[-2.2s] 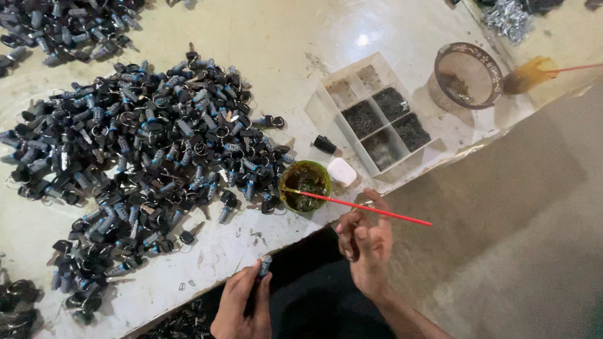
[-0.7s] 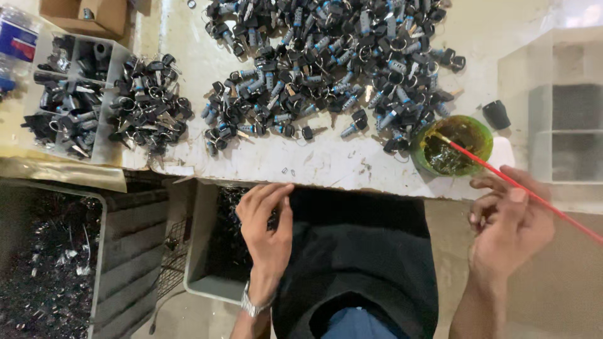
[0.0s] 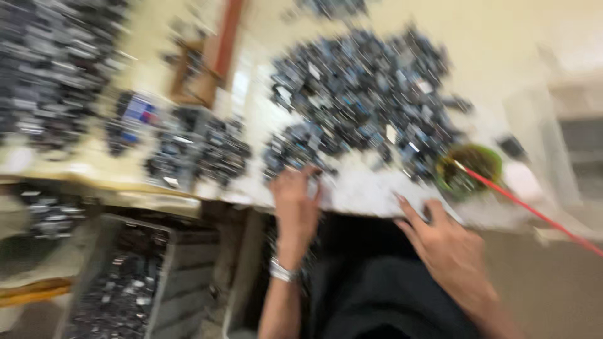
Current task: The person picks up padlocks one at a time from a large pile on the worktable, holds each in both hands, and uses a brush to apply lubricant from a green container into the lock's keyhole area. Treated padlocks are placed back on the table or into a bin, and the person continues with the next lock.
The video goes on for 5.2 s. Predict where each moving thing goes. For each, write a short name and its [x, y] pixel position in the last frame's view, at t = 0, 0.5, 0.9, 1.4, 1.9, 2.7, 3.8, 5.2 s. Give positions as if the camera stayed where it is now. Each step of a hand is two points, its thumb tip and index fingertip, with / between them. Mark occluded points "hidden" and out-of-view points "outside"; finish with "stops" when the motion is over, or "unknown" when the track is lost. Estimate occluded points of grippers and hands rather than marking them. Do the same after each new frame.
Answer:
gray-blue lock cylinder with keys: [311, 173] [294, 232] [332, 218] [369, 205] [377, 213] [400, 233] [407, 226] [349, 204]
left hand: [319, 183]/[313, 167] [307, 231]/[299, 220] unknown
right hand: [401, 228]/[400, 197] [407, 199]/[410, 195] [380, 178]/[380, 170] [405, 204]/[397, 190] [394, 219]/[396, 213] [409, 238]/[416, 233] [420, 232]/[422, 224] [414, 240]/[418, 234]

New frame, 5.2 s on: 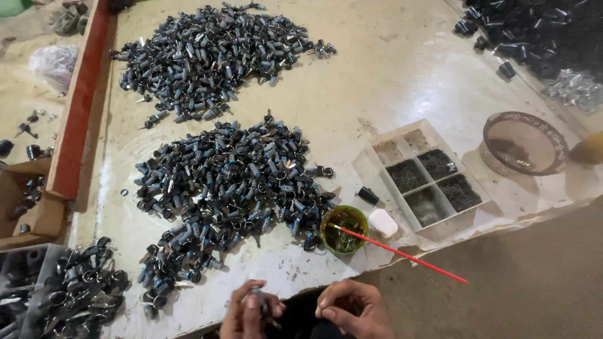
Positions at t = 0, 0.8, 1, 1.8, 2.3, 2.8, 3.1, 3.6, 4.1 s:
red-handled brush: [398, 252] [398, 252] [398, 252] [398, 252] [404, 264] [422, 249] [396, 254] [380, 259] [380, 259]
gray-blue lock cylinder with keys: [257, 297] [311, 302] [314, 300] [320, 311] [296, 303] [286, 308] hidden hidden hidden
gray-blue lock cylinder with keys: hidden hidden hidden hidden hidden hidden hidden [213, 293] [296, 306]
left hand: [259, 296]/[264, 284] [307, 303]/[307, 289] [318, 306]/[309, 290] [319, 321]/[309, 304] [302, 309]/[288, 295] [287, 317]/[272, 303] [240, 326]/[235, 309] [222, 294]/[211, 287] [301, 317]/[287, 301]
right hand: [327, 312]/[328, 304] [324, 308]/[324, 300] [326, 308]/[326, 300] [351, 296]/[354, 282] [448, 263]/[427, 269] [472, 264]/[444, 260] [406, 257]/[397, 246] [312, 304]/[308, 276] [327, 294]/[322, 286]

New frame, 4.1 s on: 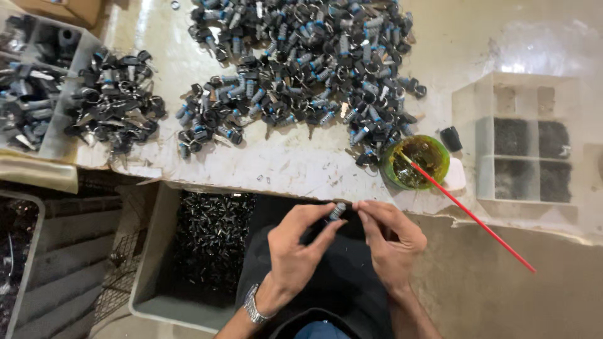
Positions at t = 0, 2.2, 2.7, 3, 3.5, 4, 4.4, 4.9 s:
gray-blue lock cylinder with keys: hidden [237, 145] [232, 166] [248, 201] [289, 206] [342, 201] [329, 189] [335, 196]
left hand: [336, 224]/[329, 205] [231, 156]/[234, 139] [236, 176]/[225, 165] [237, 188]/[246, 185] [288, 218]/[292, 195] [340, 212]/[343, 191] [330, 201]/[330, 181] [332, 206]/[334, 187]

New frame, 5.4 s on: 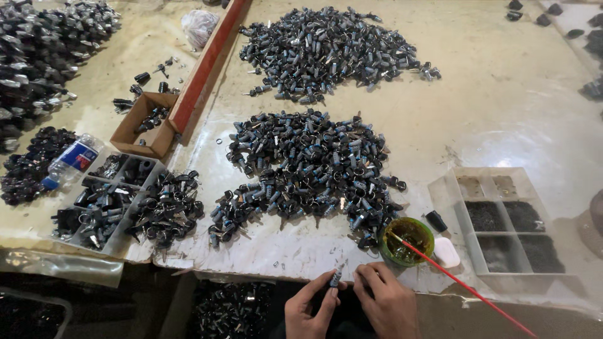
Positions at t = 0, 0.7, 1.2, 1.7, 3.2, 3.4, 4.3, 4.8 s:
red-handled brush: [464, 284] [464, 284] [464, 284] [464, 284] [459, 273] [461, 283] stops
gray-blue lock cylinder with keys: [335, 279] [340, 288] [352, 291] [352, 292] hidden hidden hidden hidden
gray-blue lock cylinder with keys: hidden hidden hidden hidden hidden hidden [306, 287] [364, 301]
left hand: [335, 292]/[334, 272] [344, 295]/[336, 279] [349, 303]/[345, 283] [349, 300]/[343, 283] [272, 300]/[273, 283] [291, 235]/[290, 221] [317, 293]/[322, 276] [367, 308]/[357, 288]
right hand: [357, 276]/[361, 269] [366, 286]/[367, 278] [363, 295]/[365, 286] [390, 290]/[397, 281] [458, 278]/[458, 272] [408, 295]/[406, 291] [387, 308]/[382, 298] [375, 300]/[379, 294]

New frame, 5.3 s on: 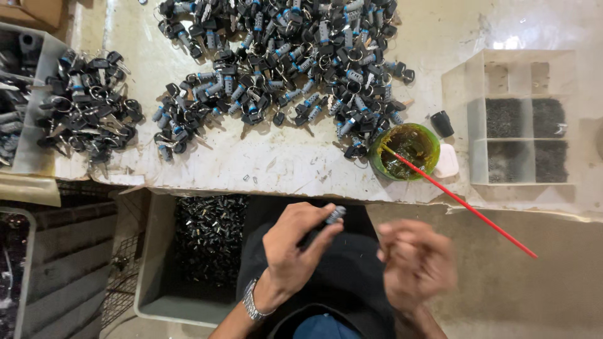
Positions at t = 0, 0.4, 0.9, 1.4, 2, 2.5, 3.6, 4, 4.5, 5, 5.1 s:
red-handled brush: [459, 200] [459, 200] [459, 200] [459, 200] [459, 200] [459, 200] [457, 217] [460, 192] stops
gray-blue lock cylinder with keys: hidden hidden hidden [299, 133] [357, 221] [355, 227] [331, 205] hidden hidden hidden hidden
gray-blue lock cylinder with keys: hidden hidden hidden hidden [308, 104] [308, 104] [308, 104] [308, 104] [295, 133] [321, 202] [334, 210]
left hand: [338, 226]/[330, 205] [325, 222]/[320, 202] [269, 189]/[273, 177] [299, 147]/[293, 131] [358, 231]/[351, 215] [352, 234]/[348, 223] [332, 214]/[321, 198] [277, 209]/[270, 201] [290, 143]/[287, 128] [322, 211]/[315, 191] [332, 221]/[326, 200]
right hand: [405, 241]/[412, 232] [380, 217]/[373, 215] [360, 220]/[356, 215] [370, 233]/[367, 228] [365, 221]/[372, 215] [363, 228]/[373, 222] [498, 238]/[471, 230] [444, 198]/[425, 202] [326, 202]/[333, 172] [360, 220]/[360, 212] [363, 219]/[363, 209]

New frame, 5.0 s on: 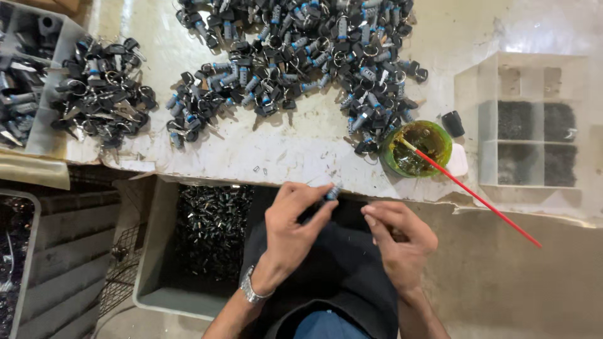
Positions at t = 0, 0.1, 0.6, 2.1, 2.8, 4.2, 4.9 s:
red-handled brush: [468, 191] [468, 191] [468, 191] [468, 191] [468, 191] [482, 202] [476, 194]
gray-blue lock cylinder with keys: [332, 195] [345, 204] [355, 210] [327, 199] [355, 212] [331, 201] hidden
left hand: [332, 204]/[327, 184] [341, 215]/[337, 193] [344, 223]/[349, 205] [328, 211]/[323, 195] [346, 224]/[347, 208] [322, 210]/[316, 195] [281, 145]/[279, 124]
right hand: [369, 215]/[369, 207] [372, 214]/[373, 204] [363, 213]/[368, 208] [355, 217]/[358, 210] [364, 214]/[375, 208] [518, 226]/[488, 218] [339, 192]/[343, 166]

